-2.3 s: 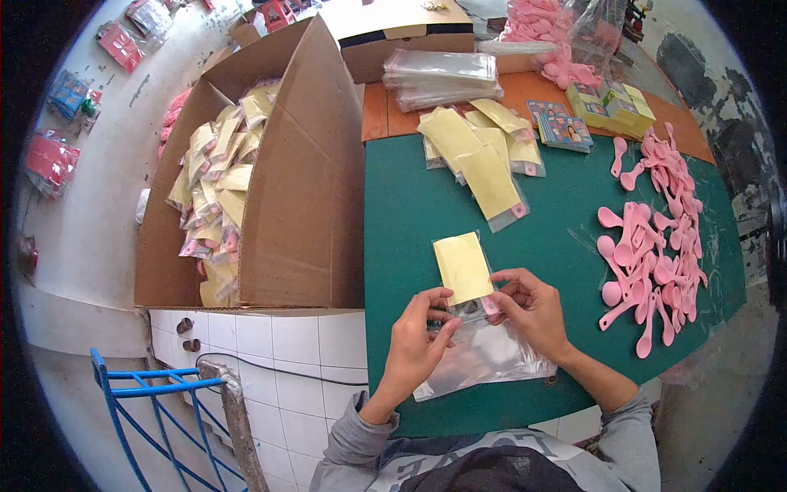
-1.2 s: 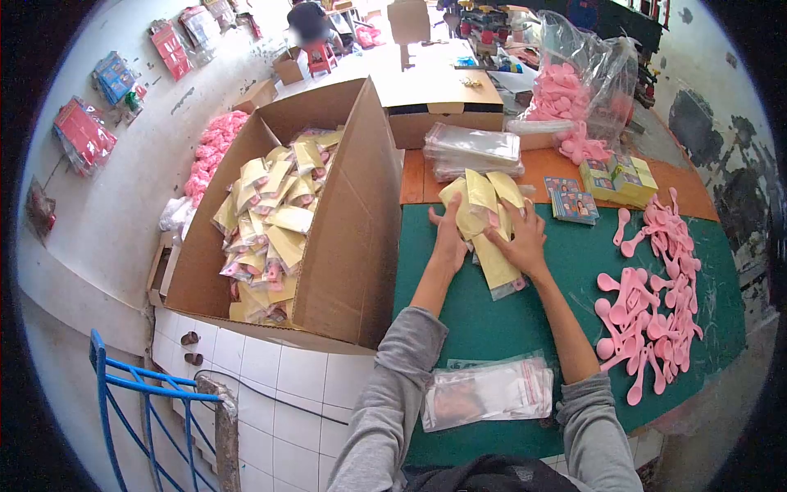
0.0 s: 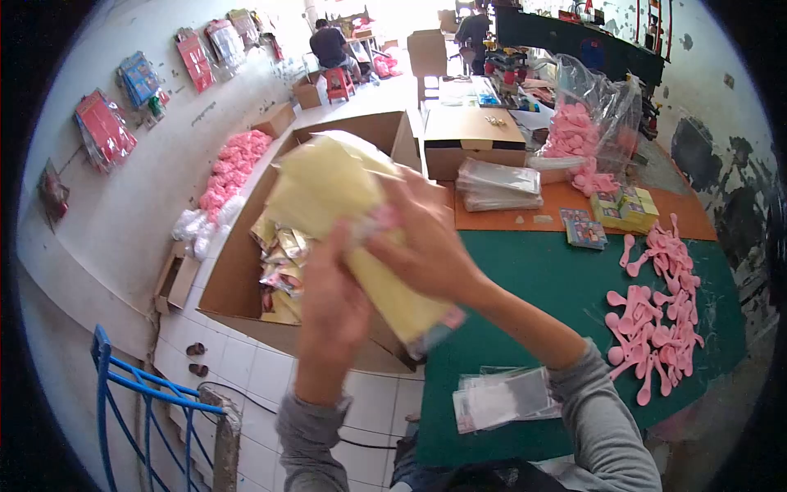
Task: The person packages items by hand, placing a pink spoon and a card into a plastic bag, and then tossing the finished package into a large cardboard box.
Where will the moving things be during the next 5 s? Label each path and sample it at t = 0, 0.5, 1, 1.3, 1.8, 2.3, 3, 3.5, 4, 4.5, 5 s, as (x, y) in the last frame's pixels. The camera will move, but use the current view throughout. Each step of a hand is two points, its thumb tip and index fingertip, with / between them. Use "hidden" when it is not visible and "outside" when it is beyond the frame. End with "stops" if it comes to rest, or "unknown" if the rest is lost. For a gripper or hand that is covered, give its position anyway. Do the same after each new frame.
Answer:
bunch of yellow packets: (359, 228) (351, 196) hidden hidden hidden hidden hidden hidden hidden hidden hidden
cluster of pink spoons: (636, 330) (636, 330) (633, 307) (616, 254) (622, 248) stops
clear plastic bag: hidden hidden hidden (529, 384) (528, 321) (550, 274) (559, 282) (550, 267) (543, 257) (533, 272) (548, 279)
pink plastic spoon: hidden hidden hidden hidden (593, 260) (585, 243) (574, 263) (538, 286) (531, 281) (525, 288) (539, 292)
picture card with yellow back: hidden hidden hidden hidden hidden hidden hidden hidden (585, 227) (568, 246) (551, 274)
left hand: (336, 209)/(355, 194) (326, 304)/(312, 253) (520, 391)/(522, 359) (535, 372)/(537, 358) (536, 297)/(533, 297) (545, 271)/(541, 271) (558, 266)/(559, 263) (552, 246)/(561, 257) (538, 238)/(550, 249) (537, 250)/(542, 258) (550, 268)/(547, 240)
right hand: (367, 230)/(381, 169) (468, 311)/(460, 265) (615, 345)/(642, 313) (610, 296)/(621, 272) (603, 273)/(604, 262) (608, 235)/(612, 226) (591, 249)/(598, 236) (591, 262)/(571, 259) (595, 223)/(604, 221) (595, 236)/(591, 227) (564, 276)/(559, 268)

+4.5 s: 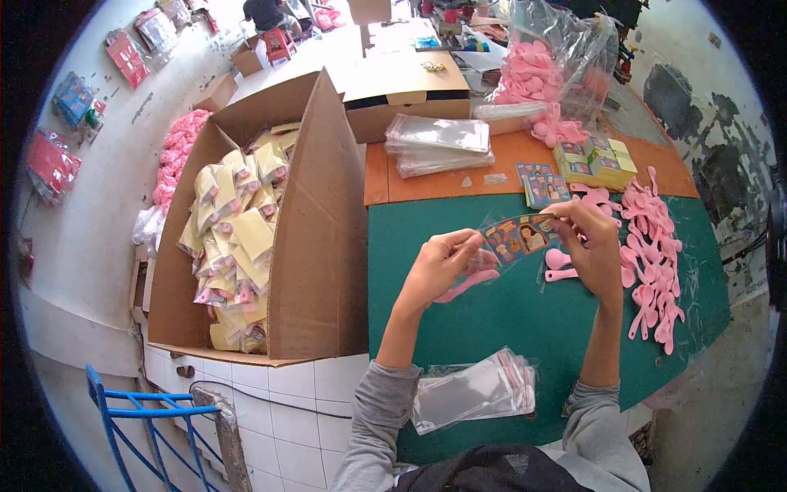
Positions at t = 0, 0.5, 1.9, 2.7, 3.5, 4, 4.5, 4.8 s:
clear plastic bag: (477, 264) (496, 273) (469, 243) (470, 245) (464, 268) (470, 274) (469, 264) (468, 262)
pink plastic spoon: (467, 285) (485, 290) hidden hidden (475, 273) (478, 279) stops
picture card with yellow back: (521, 236) (500, 267) (469, 231) (468, 235) (461, 252) (467, 253) stops
left hand: (480, 238)/(489, 245) (499, 260)/(494, 221) (456, 280)/(449, 255) (461, 284)/(461, 263) (461, 285)/(466, 272) (456, 296)/(462, 284) (461, 295)/(455, 293) (460, 289)/(450, 279)
right hand: (558, 223)/(552, 211) (517, 270)/(510, 259) (478, 295)/(476, 279) (480, 300)/(481, 288) (630, 236)/(634, 229) (483, 291)/(485, 281) (489, 284)/(491, 286) (491, 281)/(496, 279)

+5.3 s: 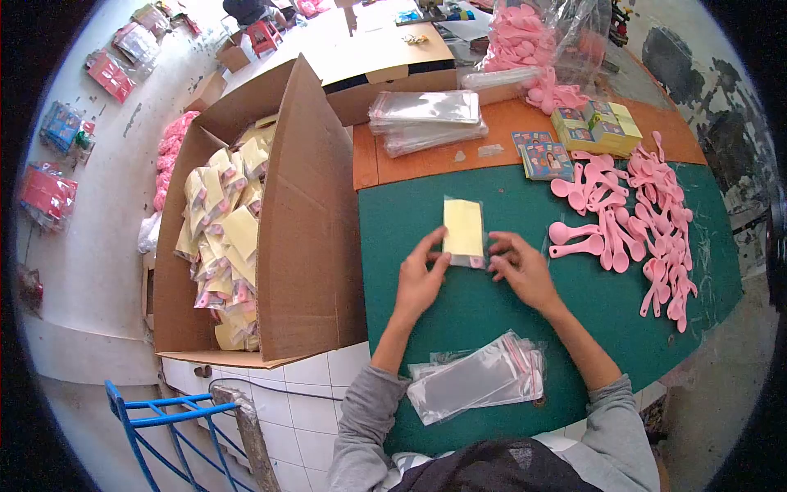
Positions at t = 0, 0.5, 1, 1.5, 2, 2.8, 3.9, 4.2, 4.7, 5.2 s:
pink plastic spoon: (476, 256) (444, 249) stops
clear plastic bag: hidden (486, 374) (495, 336) (494, 321) (490, 322) (473, 308) (498, 314) (505, 317) (498, 291) (485, 278)
pink plastic spoon: hidden (597, 224) (557, 289) (527, 284) (514, 290) (463, 331) (484, 325) (497, 322) (489, 302) hidden
picture card with yellow back: hidden hidden hidden hidden hidden (550, 163) (522, 298) (513, 310) (497, 282) (483, 263)
left hand: (449, 258)/(439, 233) (504, 351)/(498, 335) (496, 328)/(506, 311) (487, 314)/(486, 300) (487, 314)/(485, 289) (459, 283)/(480, 282) (490, 297)/(497, 286) (500, 306)/(489, 259) (460, 309)/(441, 256) (459, 311)/(439, 282)
right hand: (499, 258)/(496, 238) (606, 229)/(605, 223) (568, 267)/(564, 248) (544, 260)/(549, 255) (533, 265)/(537, 259) (530, 234)/(512, 238) (535, 297)/(537, 278) (518, 313)/(518, 305) (522, 292)/(530, 288) (491, 331)/(484, 301)

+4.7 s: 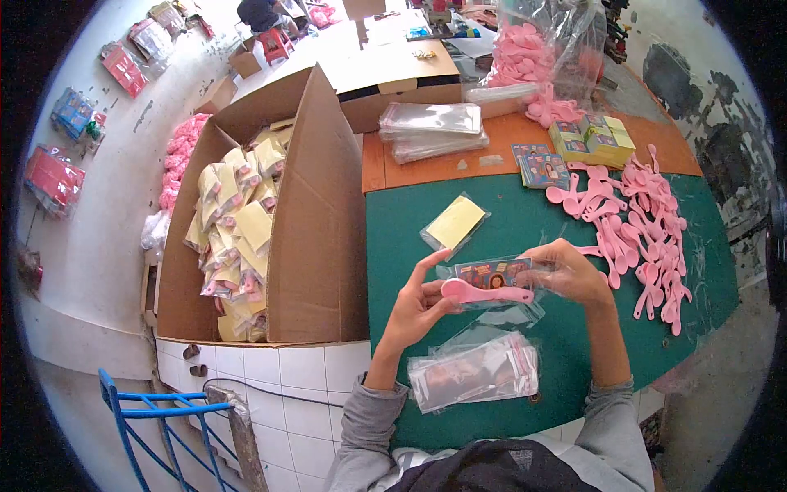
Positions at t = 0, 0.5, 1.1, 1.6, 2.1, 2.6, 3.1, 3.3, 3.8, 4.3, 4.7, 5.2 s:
clear plastic bag: (494, 282) (484, 273) (484, 276) (479, 287) (481, 296) (476, 287) (473, 284) (473, 284) (472, 249) (431, 208) stops
pink plastic spoon: (486, 293) hidden hidden (487, 304) (492, 309) (491, 311) (489, 308) (489, 307) (486, 275) hidden hidden hidden
picture card with yellow back: (493, 273) (481, 258) (482, 264) (479, 272) (479, 281) (475, 280) (473, 278) (473, 278) (471, 243) (433, 202) stops
clear plastic bag: (504, 320) (504, 320) (504, 320) (504, 320) (504, 320) (504, 320) (504, 320) (504, 320) (504, 320) (503, 311) (499, 298) (506, 321)
pink plastic spoon: (583, 273) (583, 273) (583, 273) (583, 273) (583, 273) (583, 273) (583, 273) (583, 273) (583, 273) (568, 271) (553, 284) (549, 291)
left hand: (459, 299)/(442, 250) (458, 305)/(439, 280) (463, 314)/(454, 286) (461, 312)/(472, 301) (461, 323)/(472, 314) (474, 326)/(466, 319) (470, 312)/(459, 310) (467, 312)/(456, 309) (467, 278)/(460, 249) (506, 320)/(507, 292) (505, 312)/(502, 292) (509, 329)/(507, 307)
right hand: (516, 282)/(524, 279) (487, 322)/(481, 293) (482, 334)/(481, 325) (638, 210)/(642, 203) (499, 322)/(500, 310) (499, 312)/(502, 313) (498, 302)/(506, 303) (498, 303)/(505, 301) (544, 277)/(544, 262) (566, 273)/(565, 259) (580, 268)/(588, 259) (576, 277)/(594, 275)

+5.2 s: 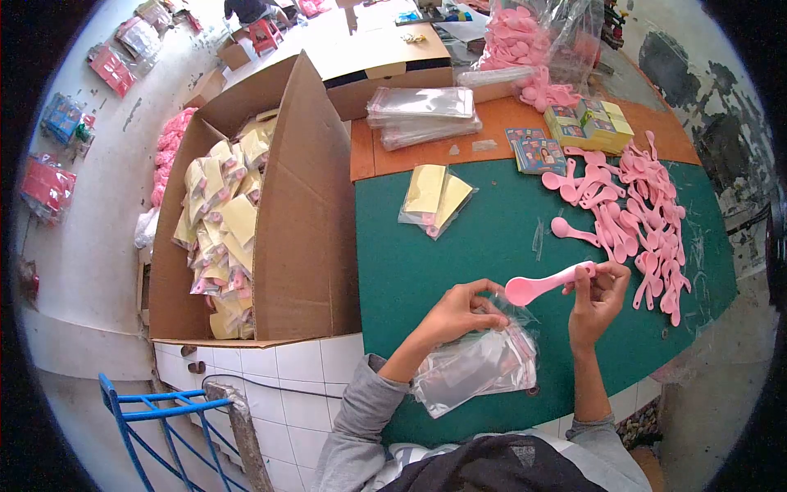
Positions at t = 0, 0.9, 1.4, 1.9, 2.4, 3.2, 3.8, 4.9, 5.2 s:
clear plastic bag: (502, 317) (487, 299) (472, 336) (469, 295) (493, 319) (484, 291) (496, 258) (477, 263) (476, 270)
pink plastic spoon: (547, 283) (483, 308) (474, 326) (473, 309) (481, 326) (486, 299) (495, 259) hidden hidden
picture card with yellow back: hidden (536, 152) (538, 151) (520, 271) (501, 304) (481, 286) (494, 249) (475, 250) (475, 260)
left hand: (505, 322)/(503, 298) (489, 285)/(500, 289) (473, 310)/(489, 313) (469, 278)/(480, 280) (490, 298)/(489, 262) (469, 303)/(453, 245) (456, 278)/(428, 239) (473, 300)/(445, 261) (473, 302)/(455, 266)
right hand: (575, 268)/(594, 266) (543, 253)/(527, 256) (558, 151)/(568, 149) (557, 261)/(550, 243) (513, 309)/(507, 298) (510, 283)/(521, 276) (508, 268)/(513, 255) (492, 323)/(494, 313) (483, 331)/(486, 323)

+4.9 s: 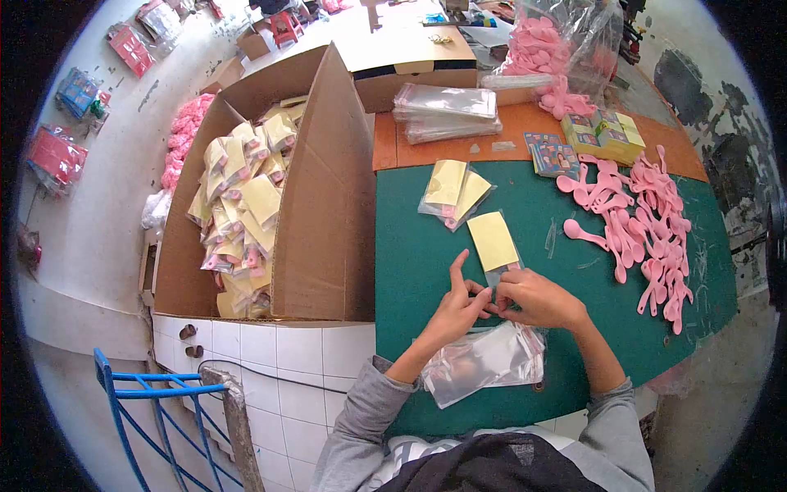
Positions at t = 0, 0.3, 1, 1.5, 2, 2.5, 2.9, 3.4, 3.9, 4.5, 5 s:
clear plastic bag: (496, 252) (494, 260) (493, 269) (490, 260) (488, 258) (485, 259) (466, 202) stops
pink plastic spoon: hidden hidden (499, 286) (506, 281) (503, 283) (499, 284) (478, 227) stops
picture card with yellow back: (493, 241) (493, 251) (492, 251) (489, 253) (487, 252) (485, 253) (465, 195) stops
clear plastic bag: hidden hidden hidden hidden hidden hidden (489, 357) (493, 356) (498, 322) (516, 313) (499, 285)
pink plastic spoon: (585, 235) (585, 235) (585, 235) (585, 235) (585, 235) (585, 235) (588, 233) (581, 263) (549, 281) (525, 304) (488, 297)
left hand: (488, 290)/(462, 252) (488, 293)/(472, 257) (481, 288)/(489, 284) (483, 300)/(478, 290) (481, 289)/(472, 286) (477, 289)/(476, 265) (489, 277)/(480, 257) (508, 327)/(509, 318) (501, 310)/(504, 290) (509, 300)/(515, 291) (480, 276)/(499, 278)
right hand: (505, 314)/(508, 305) (497, 321)/(500, 313) (677, 216)/(681, 207) (511, 291)/(515, 282) (509, 279)/(515, 279) (512, 281)/(512, 260) (611, 248)/(609, 232) (603, 249)/(602, 243) (574, 266)/(579, 252) (547, 283)/(557, 266) (553, 170)/(558, 171)

